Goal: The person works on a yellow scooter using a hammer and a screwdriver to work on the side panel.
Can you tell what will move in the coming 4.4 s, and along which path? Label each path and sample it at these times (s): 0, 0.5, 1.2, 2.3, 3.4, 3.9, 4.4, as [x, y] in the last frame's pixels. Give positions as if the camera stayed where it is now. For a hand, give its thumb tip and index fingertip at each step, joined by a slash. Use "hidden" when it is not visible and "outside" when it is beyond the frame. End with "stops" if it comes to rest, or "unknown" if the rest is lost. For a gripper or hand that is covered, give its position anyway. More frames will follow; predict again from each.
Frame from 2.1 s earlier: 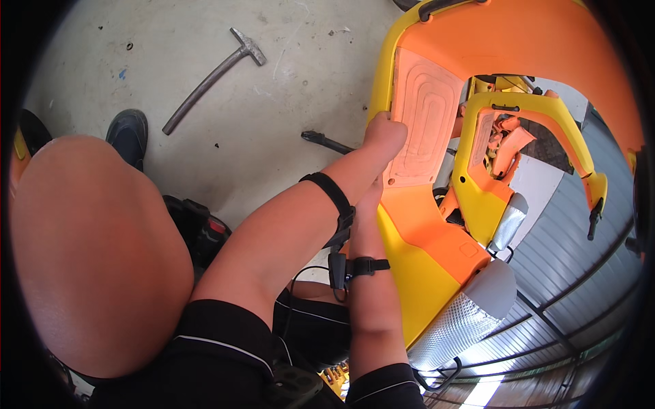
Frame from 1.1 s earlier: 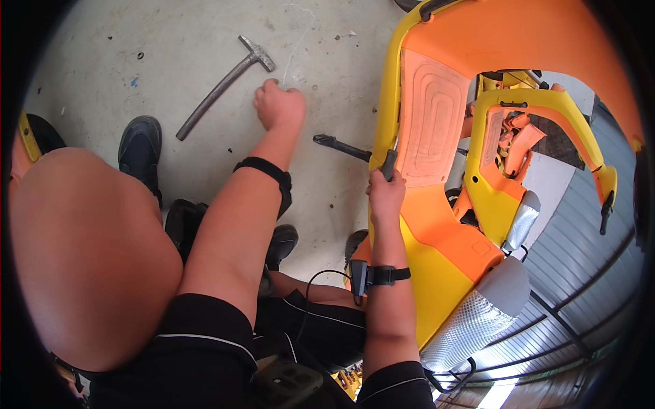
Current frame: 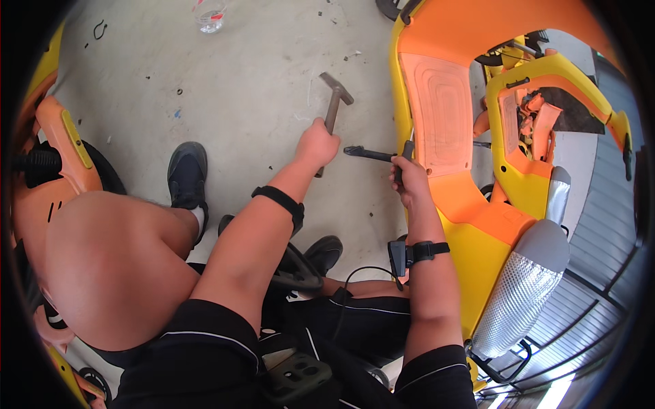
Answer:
metal hammer with pipe handle: [331, 118] [335, 139] [277, 118] [425, 101] [444, 132] [437, 135] [436, 132]
left hand: [329, 133]/[318, 128] [346, 149]/[354, 141] [279, 105]/[269, 110] [445, 100]/[433, 112] [477, 131]/[464, 131] [479, 131]/[463, 137] [475, 133]/[461, 136]
right hand: [395, 158]/[397, 162] [398, 160]/[398, 165] [396, 159]/[397, 163] [395, 163]/[395, 168] [393, 188]/[390, 190] [407, 192]/[402, 185] [399, 193]/[392, 186]

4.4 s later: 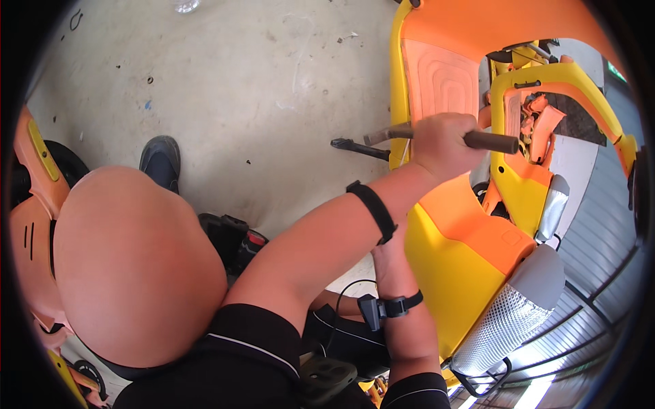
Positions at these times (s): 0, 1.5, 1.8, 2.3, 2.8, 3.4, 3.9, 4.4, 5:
metal hammer with pipe handle: [440, 135] [432, 76] [429, 88] [422, 104] [423, 101] [433, 105] [429, 103] [437, 106] [434, 128]
black-handled screwdriver: hidden [401, 152] [366, 165] [342, 191] [339, 151] [327, 162] [318, 156] [337, 150] [336, 175]
left hand: [486, 139]/[468, 141] [468, 89]/[454, 93] [462, 105]/[448, 110] [461, 123]/[442, 131] [457, 126]/[439, 129] [467, 135]/[450, 134] [463, 130]/[447, 128] [467, 138]/[454, 137] [454, 143]/[442, 117]
right hand: [389, 194]/[382, 185] [389, 152]/[383, 162] [355, 165]/[350, 176] [343, 210]/[347, 207] [339, 171]/[341, 173] [324, 174]/[329, 171] [328, 156]/[333, 158] [336, 147]/[344, 148] [333, 194]/[340, 193]

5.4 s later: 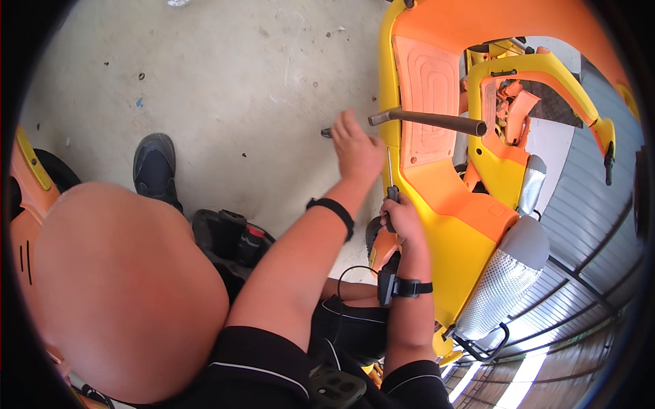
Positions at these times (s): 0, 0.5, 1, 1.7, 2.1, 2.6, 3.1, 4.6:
black-handled screwdriver: [393, 192] [392, 186] [378, 166] [396, 166] [398, 167] [400, 167] [399, 169] [393, 163]
left hand: [373, 137]/[353, 108] [381, 130]/[377, 104] unknown
right hand: [385, 204]/[385, 204] [384, 188]/[384, 196] [369, 160]/[365, 168] [388, 161]/[390, 165] [389, 164]/[392, 167] [389, 167]/[393, 175] [391, 167]/[401, 170] [381, 168]/[384, 172]

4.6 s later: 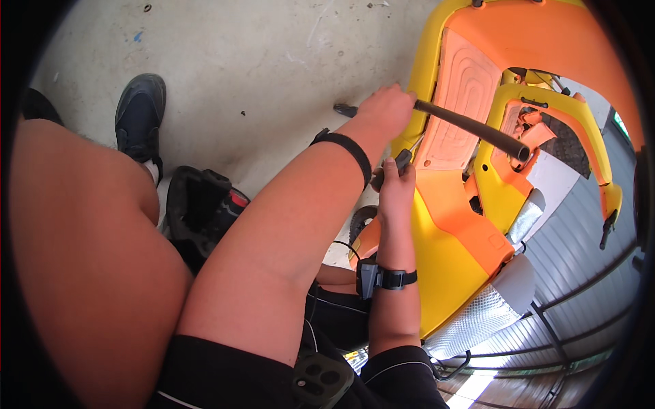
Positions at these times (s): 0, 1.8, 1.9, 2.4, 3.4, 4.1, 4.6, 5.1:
black-handled screwdriver: [403, 160] [394, 165] [395, 165] [399, 140] hidden hidden hidden hidden
left hand: [397, 108]/[408, 100] [402, 107]/[406, 104] [401, 107]/[406, 104] [395, 111]/[404, 101] [414, 94]/[402, 92] [410, 113]/[387, 121] [394, 93]/[398, 90] [394, 94]/[397, 96]
right hand: [389, 161]/[391, 166] [385, 157]/[384, 163] [385, 157]/[383, 164] [394, 130]/[386, 132] [415, 103]/[401, 96] [417, 102]/[398, 93] [387, 107]/[414, 87] [477, 97]/[470, 118]

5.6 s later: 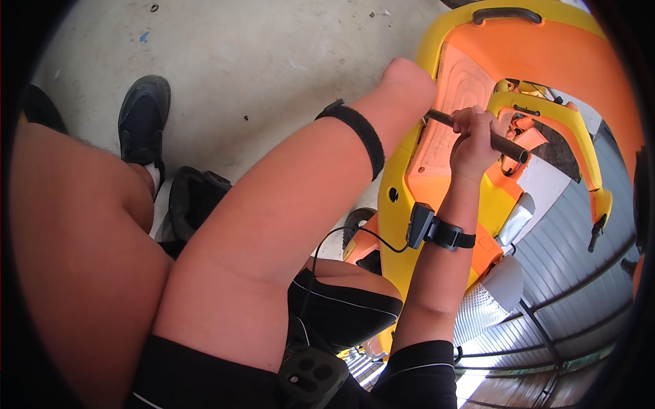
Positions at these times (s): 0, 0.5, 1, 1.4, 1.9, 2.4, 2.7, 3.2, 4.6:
metal hammer with pipe handle: [469, 128] [458, 128] [459, 132] [455, 136] [451, 141] [456, 143] [452, 137] [448, 138] [441, 141]
black-handled screwdriver: hidden [402, 100] [353, 99] [369, 83] [401, 111] [403, 112] [395, 106] [390, 95] [392, 88]
left hand: [406, 101]/[405, 101] [379, 86]/[386, 85] [327, 105]/[322, 101] [374, 106]/[366, 104] [403, 132]/[398, 127] [405, 133]/[396, 129] [397, 128]/[389, 124] [381, 103]/[383, 91] [378, 95]/[381, 84]
right hand: [476, 109]/[473, 130] [471, 110]/[467, 132] [477, 118]/[469, 137] [469, 120]/[461, 139] [461, 128]/[453, 141] [462, 126]/[455, 143] [462, 121]/[454, 131] [458, 128]/[452, 132] [444, 119]/[435, 127]

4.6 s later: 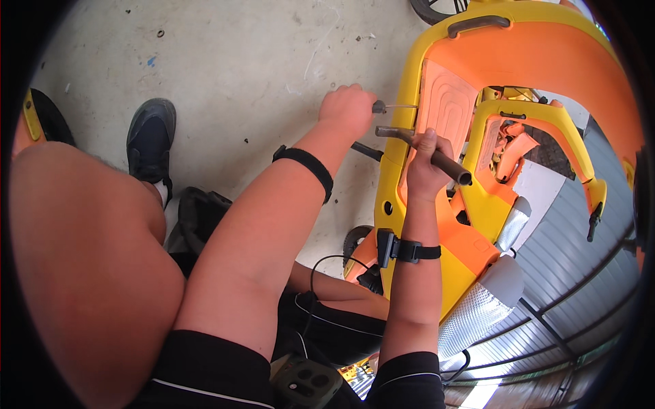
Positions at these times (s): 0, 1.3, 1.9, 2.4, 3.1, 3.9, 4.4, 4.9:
metal hammer with pipe handle: [427, 150] [409, 158] [380, 161] [307, 150] [220, 141] stops
black-handled screwdriver: [380, 106] [408, 90] hidden hidden hidden hidden [400, 85] [417, 85]
left hand: [368, 113]/[369, 103] [392, 84]/[395, 87] [409, 95]/[407, 94] [417, 100]/[418, 97] [417, 106]/[419, 103] [410, 91]/[416, 88] [383, 78]/[392, 79] [406, 75]/[413, 75]
right hand: [428, 129]/[421, 138] [403, 133]/[403, 145] [366, 138]/[378, 151] [285, 176]/[288, 172] [421, 132]/[446, 138] [417, 136]/[436, 134] [415, 136]/[436, 129] [416, 137]/[437, 128]

